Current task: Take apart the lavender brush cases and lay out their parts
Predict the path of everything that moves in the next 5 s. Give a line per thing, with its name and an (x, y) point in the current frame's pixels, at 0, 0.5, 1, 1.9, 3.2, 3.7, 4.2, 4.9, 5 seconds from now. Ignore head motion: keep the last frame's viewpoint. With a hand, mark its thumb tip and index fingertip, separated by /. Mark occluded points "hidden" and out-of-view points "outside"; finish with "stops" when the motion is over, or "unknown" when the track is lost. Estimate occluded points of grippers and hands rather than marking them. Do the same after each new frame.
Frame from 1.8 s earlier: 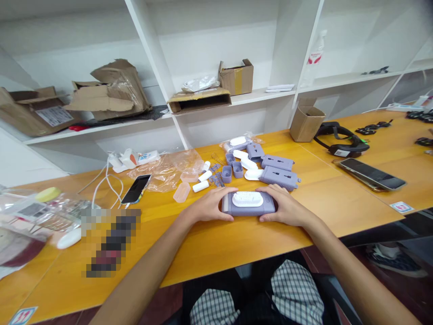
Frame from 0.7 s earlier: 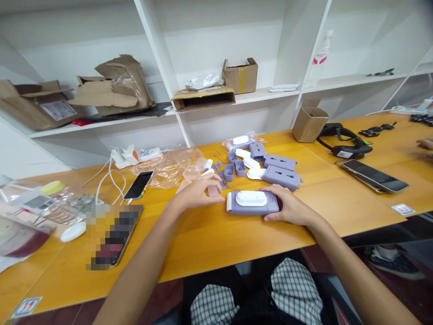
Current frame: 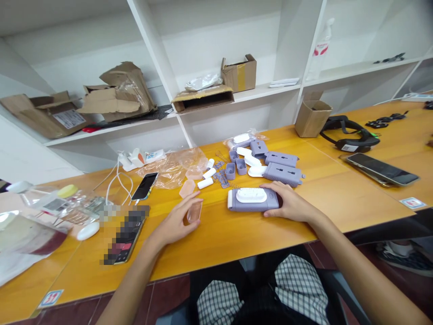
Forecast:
lavender brush case with white brush: (250, 200) (250, 194) (252, 184) (252, 184) (256, 186) (255, 197) stops
translucent pink cap: (194, 212) (187, 200) stops
white oblong insert: (230, 199) (230, 192) (234, 181) (234, 181) (238, 181) (237, 205) (237, 198) stops
lavender end cap: (273, 200) (272, 195) (272, 184) (272, 184) (276, 192) (273, 188) (277, 188) (278, 191) (279, 192)
left hand: (198, 219)/(202, 202) (199, 212)/(204, 201) (236, 210)/(236, 193) (239, 218)/(238, 199) (236, 211)/(243, 212) (236, 206)/(240, 193) (237, 204)/(236, 199) (233, 206)/(239, 192) (232, 206)/(239, 191)
right hand: (264, 215)/(258, 189) (262, 205)/(259, 182) (264, 209)/(257, 198) (251, 226)/(246, 203) (273, 199)/(268, 183) (280, 197)/(267, 187) (275, 201)/(273, 191) (272, 203)/(273, 188) (273, 203)/(271, 187)

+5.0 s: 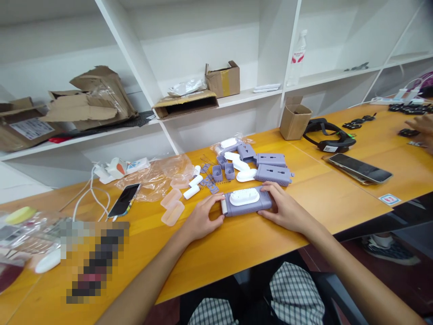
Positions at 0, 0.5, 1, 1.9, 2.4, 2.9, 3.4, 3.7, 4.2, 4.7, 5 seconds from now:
right hand: (261, 210)/(259, 193) (264, 210)/(256, 191) (263, 210)/(255, 192) (261, 210)/(256, 185) (261, 210)/(256, 184) (261, 210)/(255, 185) stops

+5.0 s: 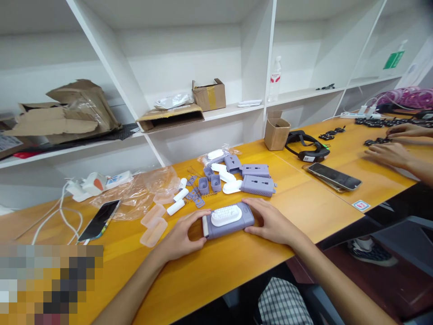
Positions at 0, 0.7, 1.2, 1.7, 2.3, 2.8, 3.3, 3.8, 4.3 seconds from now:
lavender brush case with white brush: (226, 220) (229, 220) (229, 221) (230, 225) (229, 221) (228, 216) (228, 215) (229, 206) (229, 204)
white oblong insert: (205, 226) (208, 228) (208, 228) (209, 234) (206, 231) (201, 229) (180, 215) stops
lavender end cap: (248, 214) (251, 214) (250, 214) (251, 216) (250, 215) (250, 211) (250, 211) (249, 205) (248, 200)
left hand: (201, 238)/(210, 214) (205, 240)/(210, 223) (211, 245)/(212, 215) (206, 249)/(214, 222) (200, 243)/(212, 225) (194, 237)/(208, 224) (179, 225)/(187, 224) (190, 227)/(200, 223) (209, 236)/(210, 220)
right hand: (248, 228)/(240, 200) (250, 227)/(243, 200) (250, 227)/(242, 200) (251, 229)/(241, 202) (249, 227)/(241, 200) (249, 224)/(243, 196) (248, 224)/(243, 196) (248, 217)/(247, 203) (252, 222)/(254, 201)

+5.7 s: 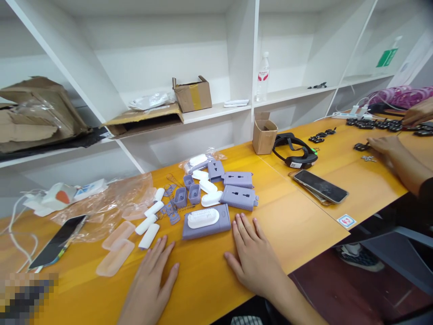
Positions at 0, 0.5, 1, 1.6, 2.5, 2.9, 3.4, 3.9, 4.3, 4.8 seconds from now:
lavender brush case with white brush: (204, 222) (204, 222) (204, 222) (204, 222) (198, 224) (198, 224) (197, 227) (198, 229) stops
lavender end cap: (225, 217) (225, 217) (225, 217) (225, 217) (219, 223) (220, 221) (220, 227) (223, 227) stops
left hand: (173, 266)/(173, 243) (174, 266)/(175, 244) (176, 267)/(176, 245) (178, 271)/(180, 246) (185, 240)/(187, 234) (183, 239)/(187, 238) (178, 239)/(183, 236) (185, 247)/(187, 244) (186, 252)/(188, 248) (184, 250)/(178, 256)
right hand: (225, 252)/(231, 222) (226, 253)/(231, 223) (227, 254)/(231, 224) (228, 254)/(232, 224) (226, 236)/(218, 219) (221, 238)/(216, 219) (219, 224)/(229, 216) (218, 227)/(232, 218) (219, 229)/(233, 220) (219, 228)/(232, 222)

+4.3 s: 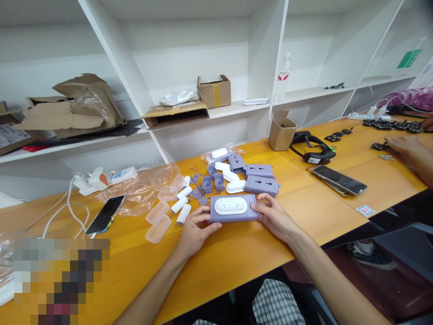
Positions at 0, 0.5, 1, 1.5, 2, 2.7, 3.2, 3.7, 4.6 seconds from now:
lavender brush case with white brush: (230, 208) (230, 207) (233, 209) (233, 210) (235, 207) (223, 197) (223, 200) (247, 232) (250, 238)
lavender end cap: (252, 207) (253, 207) (256, 210) (256, 211) (257, 207) (269, 200) (287, 189) (280, 191) (255, 208)
metal coil spring: hidden hidden hidden hidden hidden (253, 198) (264, 191) (256, 190) (233, 212)
small lavender pusher plate: hidden hidden hidden hidden hidden hidden (249, 193) (239, 189) (216, 215)
left hand: (222, 223)/(222, 221) (220, 221)/(214, 227) (222, 223)/(218, 227) (223, 223)/(220, 227) (223, 221)/(221, 223) (213, 214)/(210, 216) (209, 214)/(204, 219) (233, 251)/(220, 243) (224, 227)/(221, 206)
right hand: (251, 205)/(260, 200) (251, 205)/(259, 202) (253, 210)/(259, 200) (254, 213)/(256, 200) (255, 206)/(258, 195) (270, 200)/(270, 193) (289, 188)/(285, 181) (281, 187)/(277, 183) (255, 210)/(252, 196)

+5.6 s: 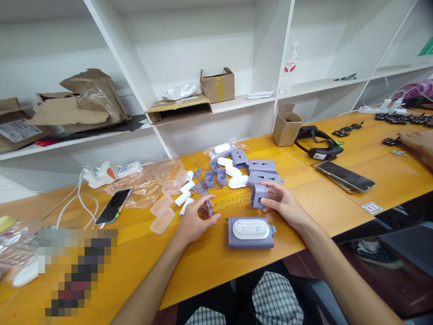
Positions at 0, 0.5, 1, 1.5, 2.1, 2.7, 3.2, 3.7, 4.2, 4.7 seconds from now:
lavender end cap: (259, 196) (252, 199) (244, 203) (251, 196) (225, 189) stops
metal coil spring: (232, 202) (233, 207) (228, 208) (224, 198) (221, 203) (232, 204) stops
small lavender pusher plate: (209, 208) (215, 213) (205, 213) (199, 211) (200, 210) (207, 215) (207, 214) (209, 206) (210, 206) (210, 203)
left hand: (218, 215)/(216, 199) (218, 212)/(216, 210) (224, 213)/(223, 208) (215, 207)/(211, 207) (217, 208)/(213, 209) (225, 217)/(220, 213) (226, 215)/(222, 209) (215, 201)/(210, 197) (217, 203)/(213, 197) (219, 207)/(211, 195)
right hand: (259, 200)/(260, 185) (254, 203)/(252, 188) (244, 211)/(243, 195) (250, 202)/(260, 190) (245, 199)/(240, 197) (244, 206)/(242, 199) (243, 206)/(238, 204) (247, 205)/(243, 201) (247, 202)/(240, 200) (247, 206)/(242, 204)

